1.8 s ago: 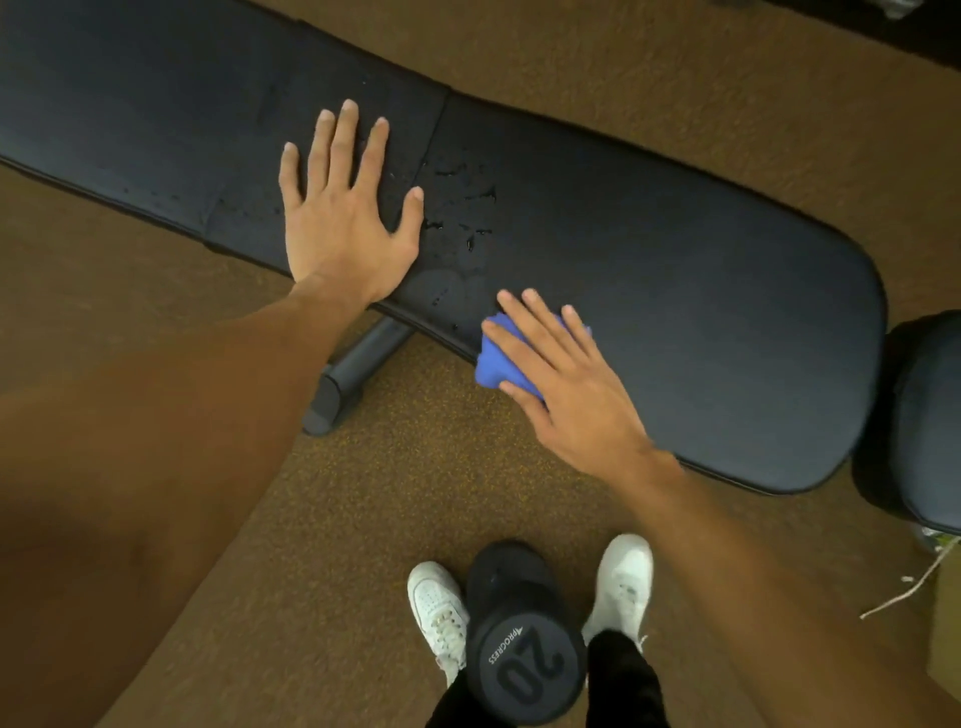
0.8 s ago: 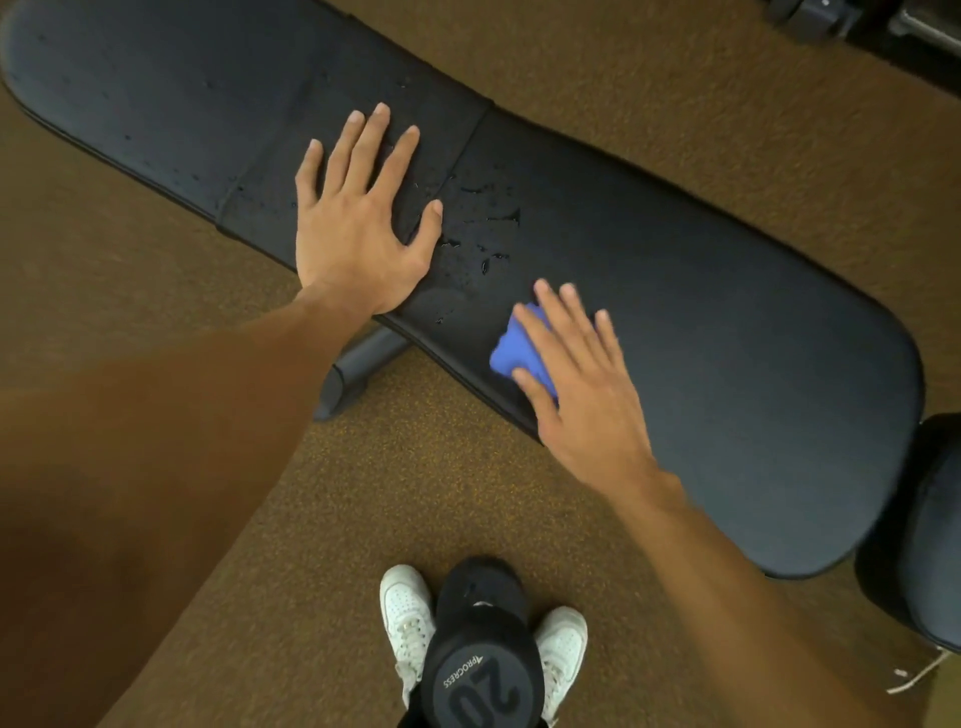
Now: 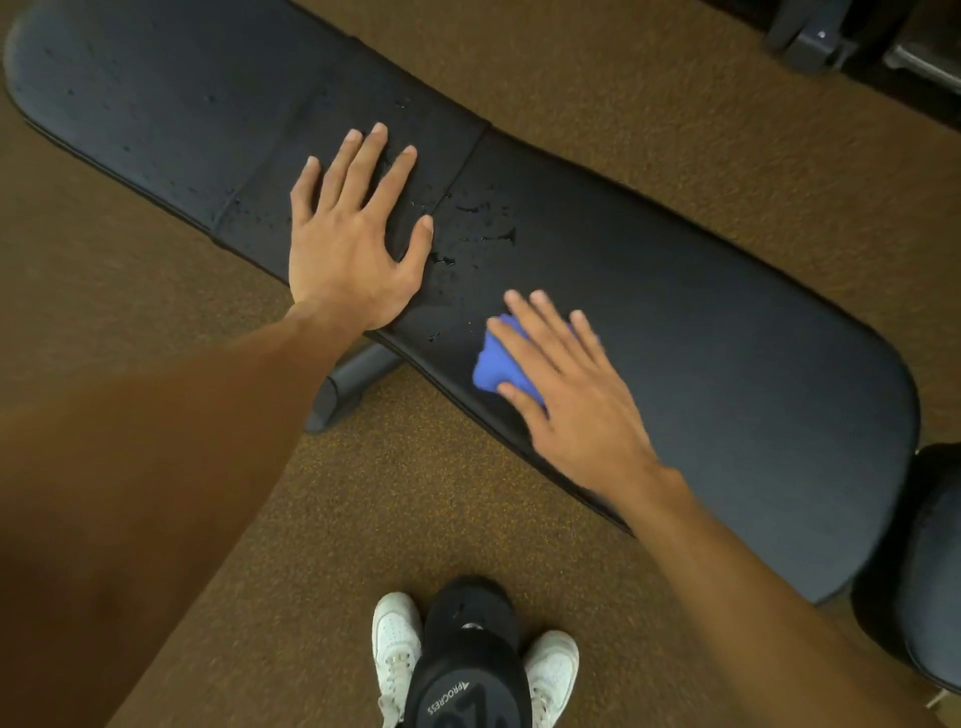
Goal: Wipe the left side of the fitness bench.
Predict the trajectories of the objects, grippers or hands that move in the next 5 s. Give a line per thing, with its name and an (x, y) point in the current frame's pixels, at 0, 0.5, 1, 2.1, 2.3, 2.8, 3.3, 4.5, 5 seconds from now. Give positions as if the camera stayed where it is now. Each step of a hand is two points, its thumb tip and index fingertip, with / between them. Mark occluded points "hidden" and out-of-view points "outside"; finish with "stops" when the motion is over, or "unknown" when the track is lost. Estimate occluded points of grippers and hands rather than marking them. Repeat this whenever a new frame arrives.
blue cleaning cloth: (514, 360) (525, 326) (506, 319) (449, 406) (400, 359) (388, 348) (387, 345) (462, 292) (442, 248)
left hand: (421, 211)/(399, 140) (422, 213)/(403, 143) (423, 215)/(404, 148) (369, 209)/(372, 162) (365, 208)/(368, 157) (360, 200)/(361, 153) (364, 199)/(358, 141) (367, 192)/(360, 137) (365, 191)/(357, 140)
right hand: (509, 378)/(504, 316) (519, 345)/(525, 284) (494, 336)/(503, 275) (438, 414)/(439, 360) (401, 372)/(389, 312) (392, 360)/(378, 301) (382, 355)/(383, 290) (449, 298)/(474, 243) (425, 252)/(451, 197)

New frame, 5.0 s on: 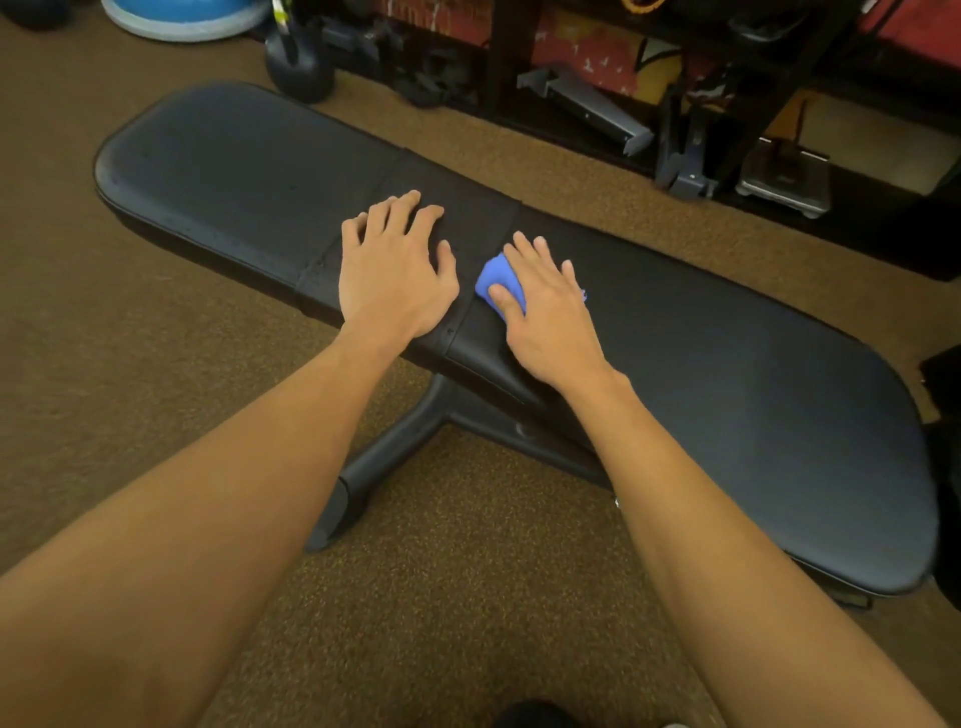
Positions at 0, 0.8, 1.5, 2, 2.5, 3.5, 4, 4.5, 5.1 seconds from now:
blue cleaning cloth: (509, 285) (500, 327) (531, 274) (526, 282) (547, 276) (518, 248) (602, 221) (599, 231) (538, 262)
left hand: (442, 242)/(428, 208) (442, 241)/(431, 205) (455, 230)/(438, 189) stops
right hand: (500, 286)/(512, 245) (496, 332)/(506, 281) (522, 280)/(533, 237) (519, 292)/(522, 244) (540, 285)/(539, 239) (514, 253)/(525, 214) (589, 214)/(601, 246) (574, 201)/(584, 245) (524, 267)/(526, 233)

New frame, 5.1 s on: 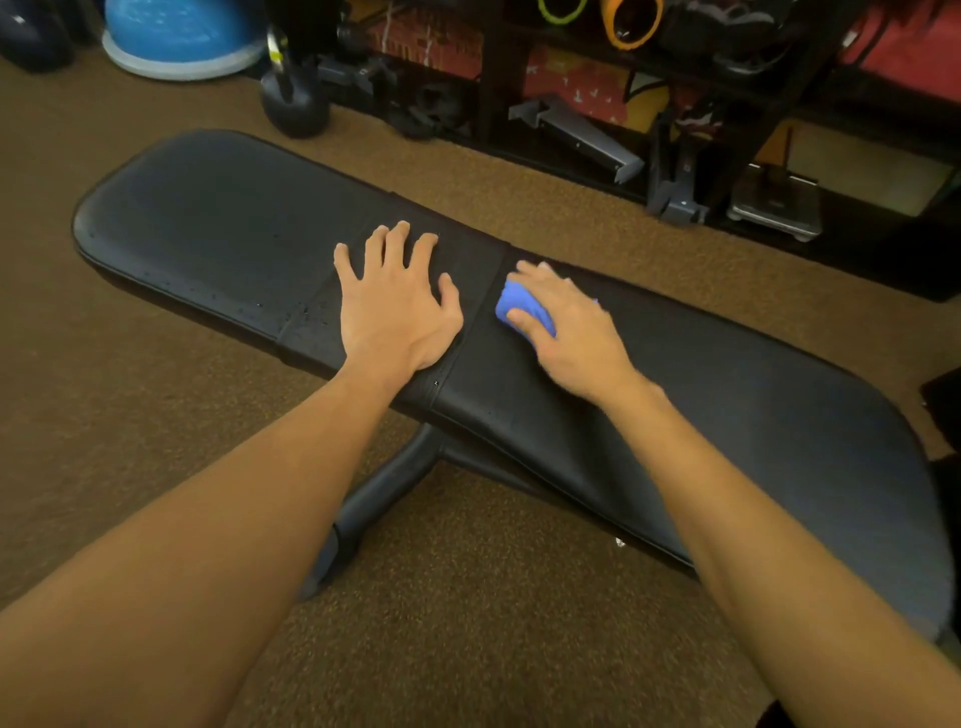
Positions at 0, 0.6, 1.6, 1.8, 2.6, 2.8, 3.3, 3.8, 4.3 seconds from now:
blue cleaning cloth: (527, 308) (488, 428) (424, 359) (456, 317) (446, 335) (462, 277) (458, 269) (462, 251) (464, 229)
left hand: (445, 273)/(426, 236) (430, 280)/(420, 244) (344, 263)/(336, 221) (346, 259)/(339, 215) (354, 254)/(339, 217) stops
right hand: (513, 314)/(515, 278) (473, 444)/(466, 379) (407, 369)/(411, 314) (444, 318)/(455, 274) (434, 343)/(435, 292) (447, 281)/(464, 244) (448, 273)/(465, 237) (452, 255)/(462, 224) (454, 230)/(463, 216)

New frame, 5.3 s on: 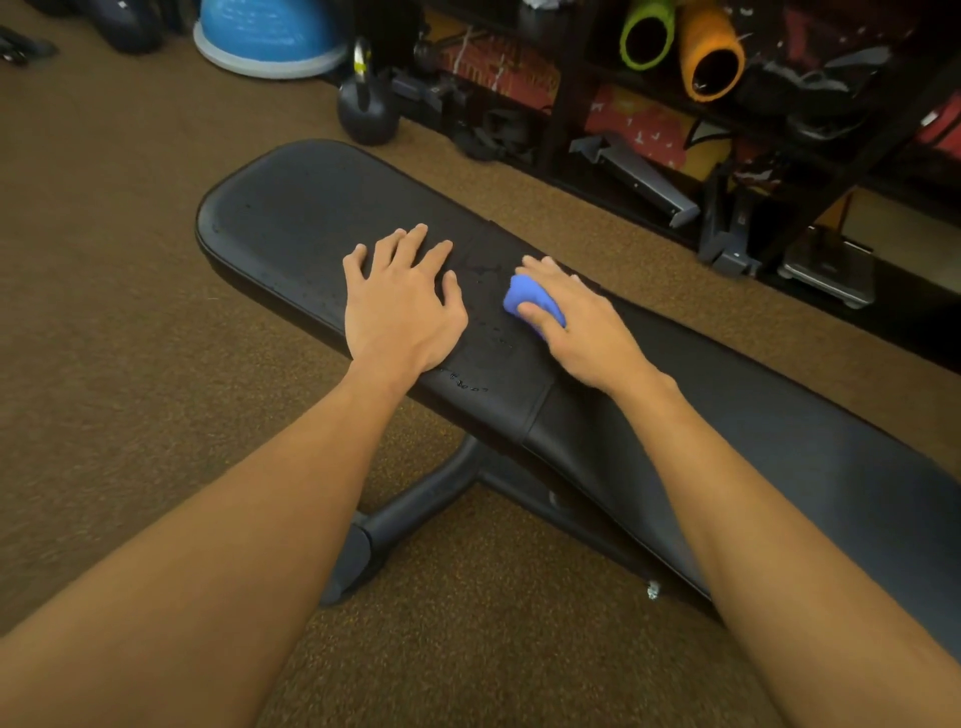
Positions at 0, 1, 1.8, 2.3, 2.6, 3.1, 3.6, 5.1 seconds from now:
blue cleaning cloth: (533, 300) (507, 308) (492, 350) (498, 393) (480, 402) (480, 415) (454, 408) (464, 380)
left hand: (448, 272)/(440, 239) (438, 271)/(439, 244) (441, 277)/(454, 248) (444, 278)/(455, 255) (441, 275)/(452, 255) (432, 274)/(443, 257) (426, 274)/(443, 258) (381, 256)/(400, 242)
right hand: (524, 308)/(525, 265) (492, 316)/(498, 268) (476, 358)/(478, 304) (487, 402)/(485, 345) (467, 415)/(467, 352) (465, 429)/(469, 362) (436, 415)/(444, 347) (470, 362)/(491, 302)

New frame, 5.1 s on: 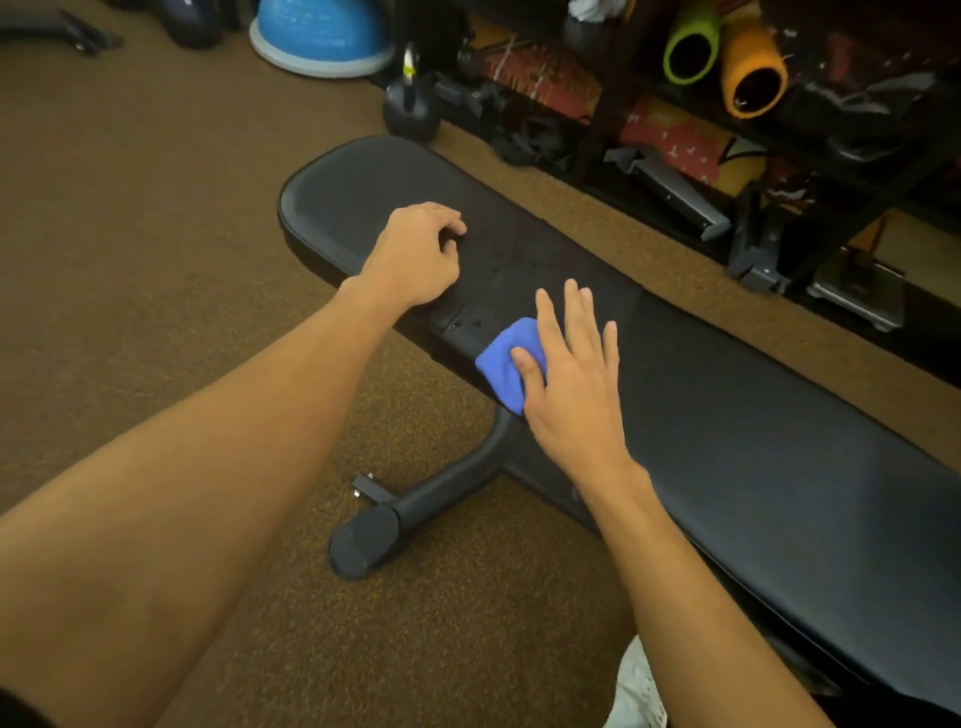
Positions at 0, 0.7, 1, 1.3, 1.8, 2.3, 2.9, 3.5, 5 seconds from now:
blue cleaning cloth: (520, 362) (501, 330) (495, 345) (496, 321) (537, 306) (558, 273) (537, 255) (601, 274) (514, 310)
left hand: (444, 245)/(460, 233) (443, 234)/(444, 208) (443, 236)/(445, 209) (452, 234)/(450, 195) (456, 231)/(449, 197) (457, 230)/(449, 197) (457, 231)/(448, 199) (458, 231)/(449, 198) (432, 231)/(426, 202)
right hand: (527, 344)/(549, 291) (487, 340)/(500, 291) (484, 359)/(491, 311) (484, 335)/(487, 287) (524, 318)/(535, 271) (546, 280)/(559, 244) (523, 266)/(527, 227) (590, 278)/(604, 249) (493, 322)/(486, 280)

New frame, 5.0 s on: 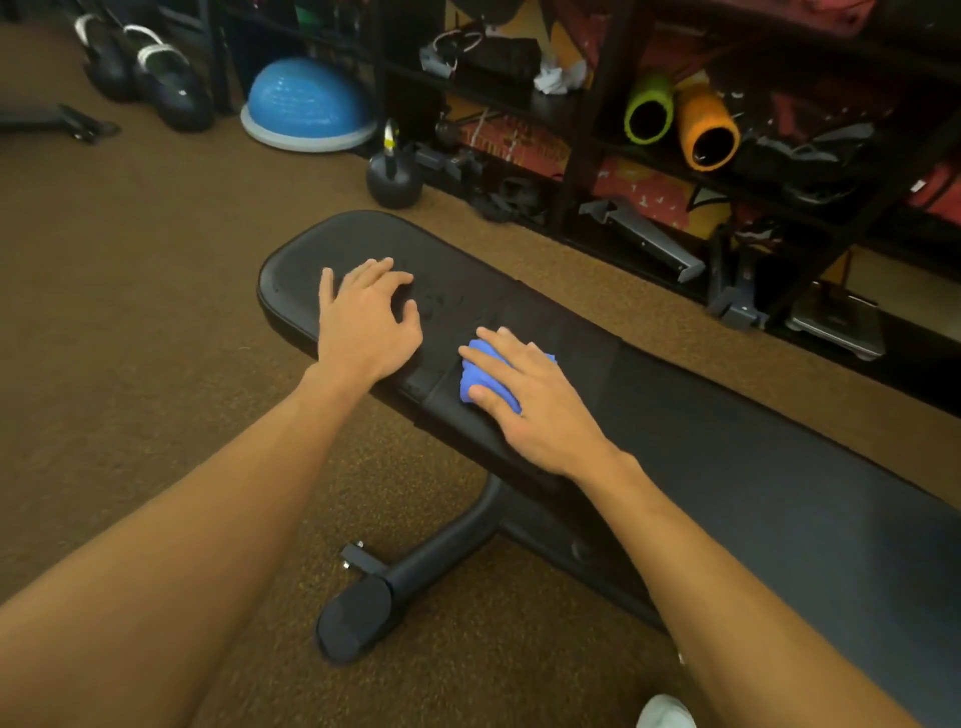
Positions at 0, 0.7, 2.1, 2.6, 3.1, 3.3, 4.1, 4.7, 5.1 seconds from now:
blue cleaning cloth: (494, 374) (468, 343) (439, 347) (414, 373) (454, 335) (455, 330) (462, 300) (442, 329) (464, 292)
left hand: (410, 300)/(403, 271) (362, 267)/(335, 240) (356, 265)/(332, 241) stops
right hand: (473, 388)/(465, 345) (449, 348)/(452, 314) (417, 351)/(429, 318) (394, 385)/(404, 340) (440, 339)/(451, 305) (435, 333)/(448, 301) (449, 301)/(466, 271) (427, 333)/(437, 294) (448, 297)/(464, 265)

